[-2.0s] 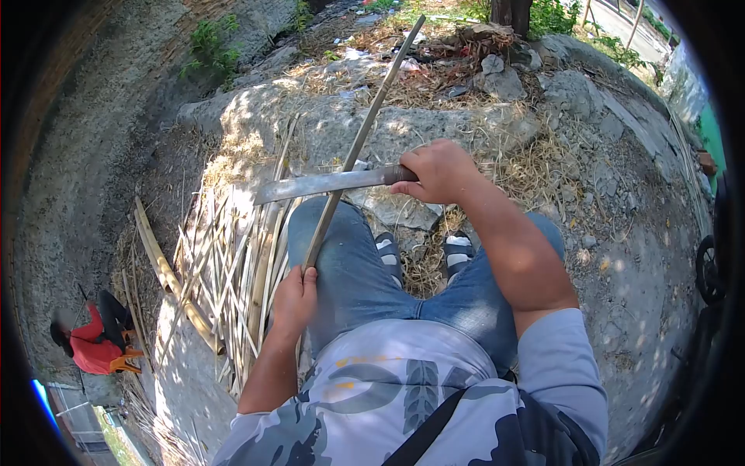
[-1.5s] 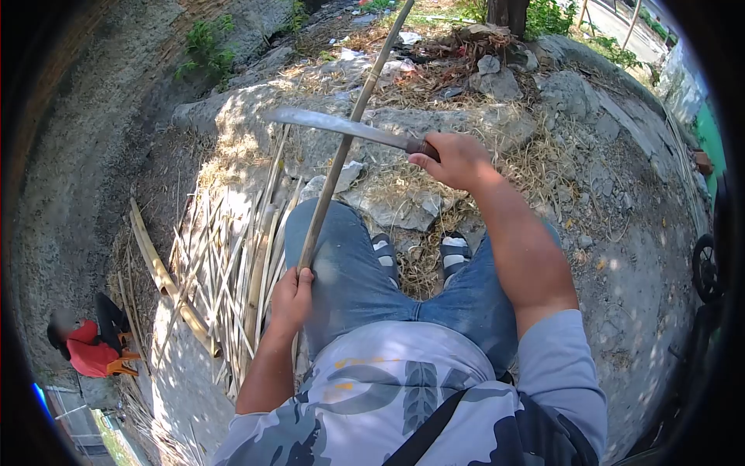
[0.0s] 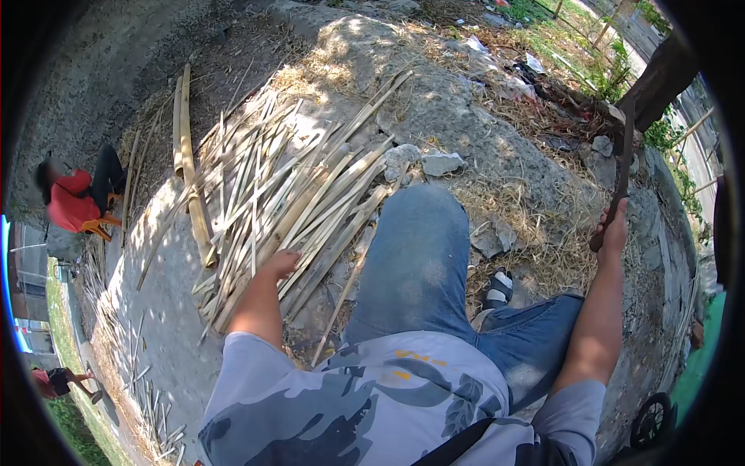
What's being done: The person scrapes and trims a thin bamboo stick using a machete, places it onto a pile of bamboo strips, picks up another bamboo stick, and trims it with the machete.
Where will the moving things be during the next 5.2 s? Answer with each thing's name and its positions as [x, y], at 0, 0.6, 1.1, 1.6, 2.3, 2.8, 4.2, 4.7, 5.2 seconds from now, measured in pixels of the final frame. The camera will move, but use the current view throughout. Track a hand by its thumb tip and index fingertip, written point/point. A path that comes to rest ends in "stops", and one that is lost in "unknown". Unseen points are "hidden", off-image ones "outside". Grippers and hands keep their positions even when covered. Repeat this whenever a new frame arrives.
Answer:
machete with brown handle: [623, 181] [627, 231] [626, 243] [620, 235] [617, 231] [613, 226] [612, 222] stops
left hand: [301, 251]/[297, 260] [312, 260]/[294, 252] [330, 268]/[315, 255] [325, 279]/[313, 269] [313, 270]/[303, 260] [314, 247]/[302, 233] [309, 242]/[297, 229] [308, 246]/[298, 232] [298, 252]/[293, 245]
right hand: [623, 199]/[607, 210] [630, 244]/[618, 261] [630, 250]/[617, 268] [625, 243]/[613, 262] [623, 240]/[610, 260] [620, 237]/[608, 259] [619, 234]/[606, 255] stops

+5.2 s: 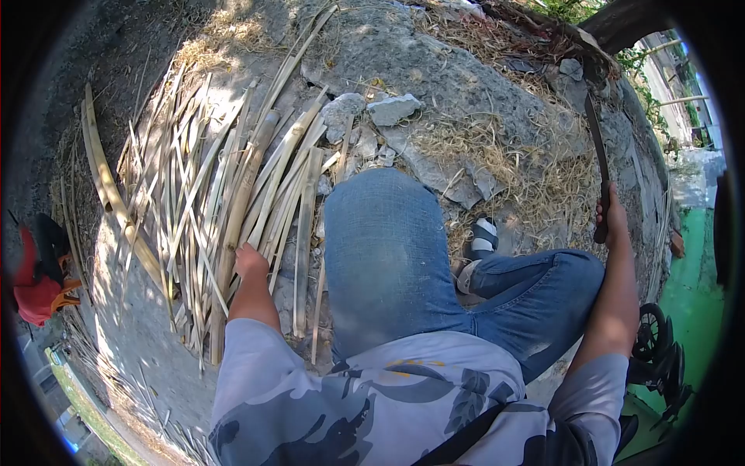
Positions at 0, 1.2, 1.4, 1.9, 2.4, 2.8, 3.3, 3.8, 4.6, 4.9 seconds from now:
machete with brown handle: [603, 170] [629, 97] [608, 87] [554, 223] [570, 240] [616, 132] [613, 102] [527, 239] [571, 147] [572, 149]
thin pale bamboo stick: [276, 182] [273, 176] [312, 173] [482, 128] [502, 123] [482, 147] [473, 157] [492, 154] [478, 168] [472, 160]
left hand: [255, 256]/[247, 248] [274, 267]/[265, 277] [296, 285]/[284, 292] [462, 281]/[445, 282] [479, 282]/[451, 278] [451, 299]/[423, 302] [436, 320]/[408, 311] [461, 295]/[432, 292] [438, 309]/[414, 305] [430, 306]/[409, 306]
right hand: [613, 181]/[600, 202] [642, 170]/[625, 171] [624, 204]/[611, 188] [574, 259]/[590, 231] [585, 266]/[599, 238] [607, 211]/[612, 203] [603, 189]/[610, 183] [573, 231]/[583, 223] [592, 206]/[602, 200] [587, 210]/[601, 200]

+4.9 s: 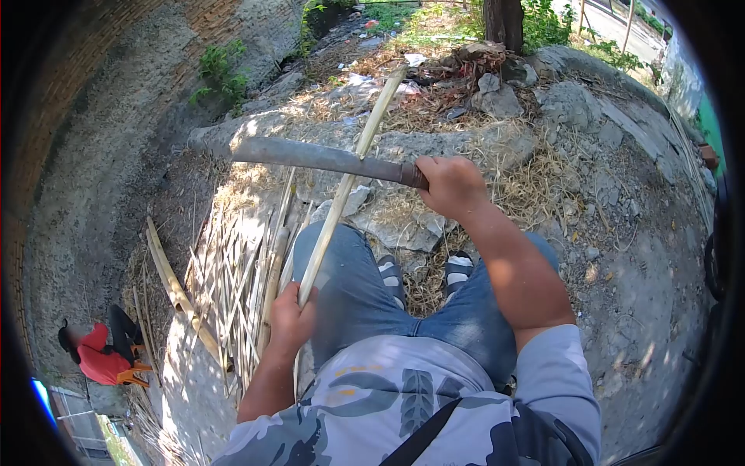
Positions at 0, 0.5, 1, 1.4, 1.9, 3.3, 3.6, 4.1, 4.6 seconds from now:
machete with brown handle: [347, 162] [349, 219] [334, 232] [366, 159] [355, 155] [367, 157] [380, 145] [366, 137] [383, 134]
thin pale bamboo stick: [338, 205] [356, 192] [349, 198] [332, 211] [338, 205] [336, 230] [329, 236] [334, 215] [323, 229]
left hand: [314, 290]/[307, 295] [325, 283]/[317, 286] [323, 289]/[318, 294] [304, 295]/[299, 299] [317, 299]/[316, 301] [300, 312]/[294, 313] [292, 315]/[286, 321] [304, 299]/[297, 306] [285, 313]/[281, 317]
right hand: [421, 186]/[424, 170] [421, 196]/[420, 185] [406, 215]/[404, 203] [440, 176]/[441, 167] [429, 189]/[431, 176] [444, 167]/[445, 159] [444, 174]/[448, 164] [423, 181]/[435, 170] [452, 165]/[456, 156]

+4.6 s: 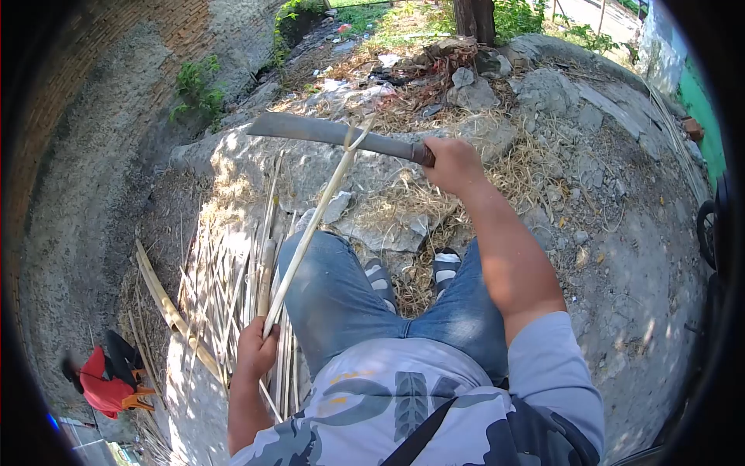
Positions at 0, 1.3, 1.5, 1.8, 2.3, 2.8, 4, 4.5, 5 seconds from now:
machete with brown handle: [355, 139] [368, 123] [356, 122] [354, 121] [327, 215] [374, 122] [507, 104] [496, 102] [486, 100]
thin pale bamboo stick: [305, 239] [300, 231] [298, 226] [300, 224] [302, 203] [315, 231] [288, 208] [210, 237] [208, 250]
left hand: [275, 326]/[271, 329] [277, 317]/[271, 322] [282, 316]/[277, 321] [283, 314]/[279, 321] [292, 298]/[287, 307] [284, 313]/[276, 318] [270, 307]/[268, 309] [225, 301]/[227, 301] [220, 311]/[224, 315]
right hand: [427, 164]/[430, 154] [433, 166]/[440, 155] [416, 173]/[424, 162] [410, 176]/[420, 167] [396, 208]/[394, 194] [435, 163]/[440, 151] [479, 125]/[481, 132] [470, 127]/[472, 133] [463, 129]/[468, 138]

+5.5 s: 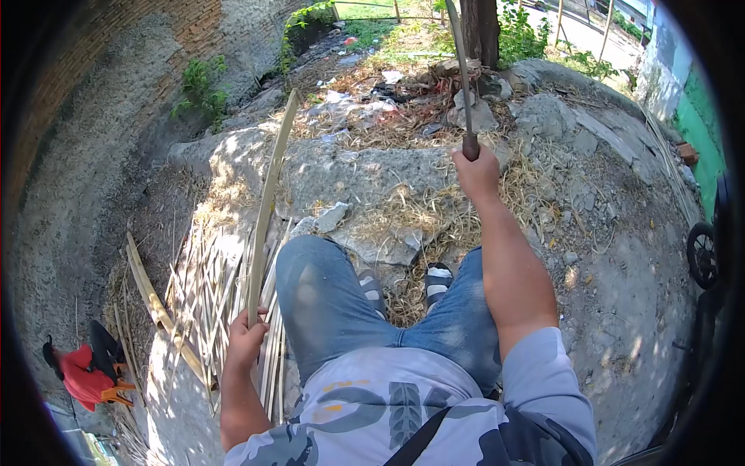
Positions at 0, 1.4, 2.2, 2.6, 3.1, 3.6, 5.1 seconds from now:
machete with brown handle: [466, 87] [329, 239] [354, 171] [334, 242] [343, 195] [357, 172] [372, 149]
thin pale bamboo stick: [261, 235] [336, 218] [330, 230] [339, 230] [328, 238] [326, 241] [321, 246]
left hand: [265, 322]/[265, 317] [320, 331]/[305, 328] [313, 335]/[298, 330] [317, 331]/[303, 328] [313, 335]/[297, 334] [298, 335]/[285, 334] [295, 340]/[280, 338]
right hand: [455, 150]/[463, 154] [397, 223]/[396, 211] [423, 197]/[425, 188] [400, 225]/[399, 214] [411, 210]/[413, 199] [426, 196]/[427, 185] [433, 187]/[436, 179]

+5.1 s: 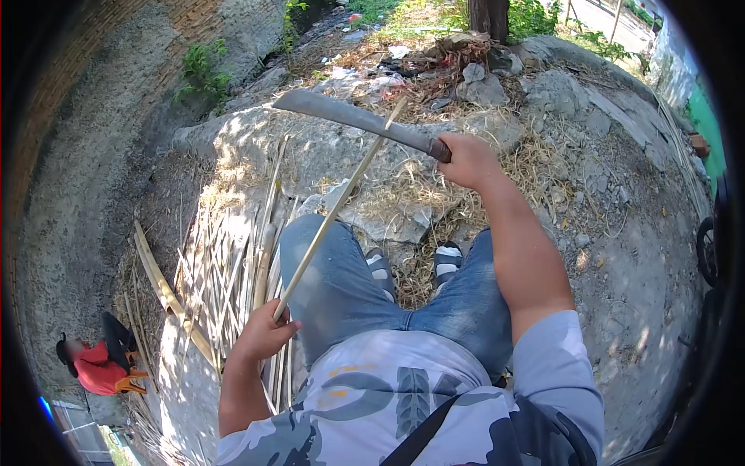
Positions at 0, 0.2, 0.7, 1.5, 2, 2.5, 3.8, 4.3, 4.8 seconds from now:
machete with brown handle: [376, 123] [369, 129] [339, 231] [365, 102] [336, 236] [383, 124] [364, 127] [419, 80] [439, 55]
thin pale bamboo stick: [325, 226] [324, 225] [335, 216] [316, 215] [334, 198] [328, 238] [323, 229] [318, 233] [320, 186]
left hand: [299, 324]/[284, 322] [300, 325]/[285, 324] [315, 311]/[300, 311] [303, 319]/[289, 321] [324, 298]/[308, 299] [302, 329]/[287, 329] [304, 327]/[289, 328] [286, 333]/[270, 334] [307, 299]/[291, 300]
right hand: [442, 163]/[445, 154] [436, 170]/[438, 160] [405, 211]/[399, 203] [423, 166]/[427, 154] [400, 216]/[395, 206] [441, 170]/[443, 157] [423, 176]/[428, 167] [460, 142]/[467, 138] [453, 133]/[461, 132]

